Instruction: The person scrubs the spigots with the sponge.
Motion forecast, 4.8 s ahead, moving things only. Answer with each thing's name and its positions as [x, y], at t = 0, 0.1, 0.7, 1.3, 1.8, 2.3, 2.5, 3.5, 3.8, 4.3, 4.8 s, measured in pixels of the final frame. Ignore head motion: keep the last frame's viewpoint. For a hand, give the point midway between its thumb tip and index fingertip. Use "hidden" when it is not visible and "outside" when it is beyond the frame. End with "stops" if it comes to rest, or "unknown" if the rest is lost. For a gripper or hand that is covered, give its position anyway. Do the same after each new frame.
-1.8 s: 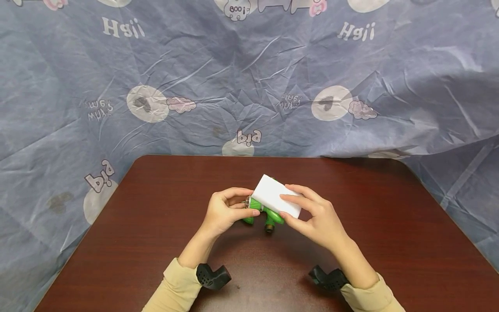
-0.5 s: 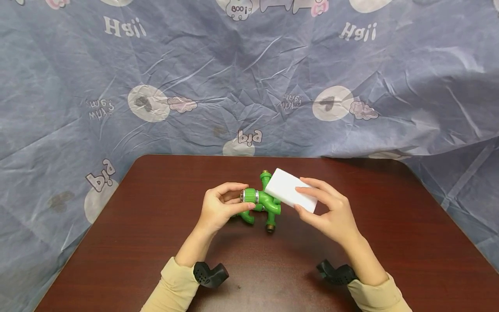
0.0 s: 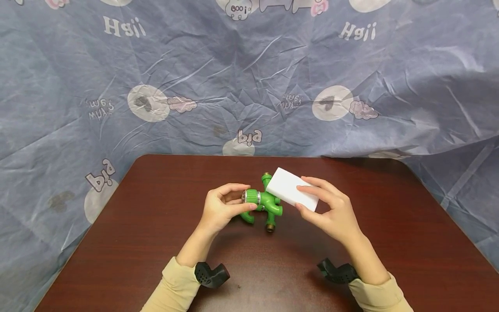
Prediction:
green spigot: [266, 199] [267, 202] [269, 206] [265, 203] [260, 195] [263, 196] [264, 197] [257, 199] [256, 199] [265, 213] [268, 205]
white sponge: [292, 190] [289, 191] [284, 192] [289, 193] [296, 190] [297, 190] [299, 190] [291, 192] [289, 191] [280, 196] [293, 185]
left hand: [257, 198] [259, 198] [262, 199] [257, 197] [250, 191] [252, 197] [254, 201] [262, 208] [263, 208] [272, 217] [272, 214]
right hand: [303, 200] [302, 200] [297, 203] [301, 202] [307, 199] [309, 197] [311, 196] [305, 201] [302, 202] [292, 206] [305, 197]

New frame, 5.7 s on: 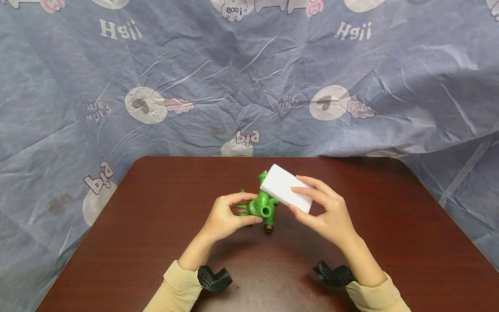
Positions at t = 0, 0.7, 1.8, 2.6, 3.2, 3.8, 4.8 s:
green spigot: [262, 202] [265, 202] [260, 206] [251, 203] [254, 205] [254, 208] [251, 202]
white sponge: [287, 189] [287, 186] [285, 188] [282, 192] [287, 188] [276, 196] [285, 191]
left hand: [266, 210] [263, 206] [258, 199] [260, 199] [261, 201] [264, 203] [260, 197]
right hand: [299, 200] [299, 199] [296, 200] [292, 202] [297, 199] [288, 206] [297, 202]

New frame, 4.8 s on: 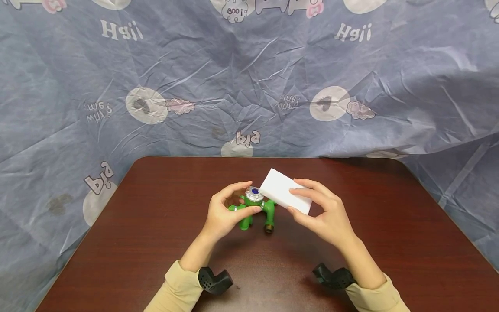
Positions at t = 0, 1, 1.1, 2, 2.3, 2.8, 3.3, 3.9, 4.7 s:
green spigot: [252, 203] [256, 203] [256, 204] [244, 192] [244, 192] [249, 194] [255, 198] [265, 209] [267, 215]
white sponge: [285, 192] [285, 192] [285, 192] [279, 201] [283, 195] [282, 196] [284, 195] [281, 193] [274, 199]
left hand: [260, 197] [256, 193] [256, 194] [245, 186] [244, 187] [251, 191] [256, 197] [261, 203] [260, 203]
right hand: [298, 202] [298, 203] [297, 203] [291, 211] [294, 206] [292, 207] [295, 203] [293, 205] [284, 211]

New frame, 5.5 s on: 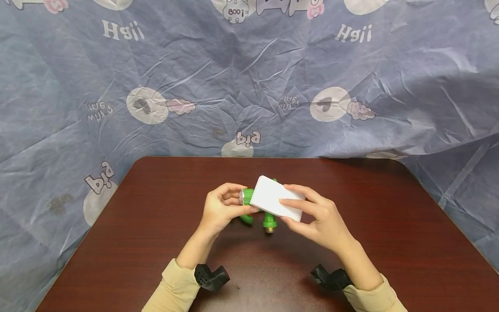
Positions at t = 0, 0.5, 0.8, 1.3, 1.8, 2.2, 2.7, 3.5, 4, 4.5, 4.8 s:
green spigot: [265, 205] [252, 188] [255, 186] [267, 208] [270, 212] [256, 190] [233, 181] [216, 186] [211, 192] stops
white sponge: [278, 198] [279, 204] [275, 209] [279, 193] [279, 198] [280, 197] [290, 189] [301, 184] [303, 188] [306, 193] [306, 195]
left hand: [256, 200] [246, 191] [249, 192] [259, 201] [261, 204] [249, 193] [225, 181] [210, 186] [207, 189] stops
right hand: [287, 209] [290, 215] [288, 219] [288, 205] [289, 210] [290, 210] [301, 200] [310, 193] [311, 195] [313, 198] [313, 200]

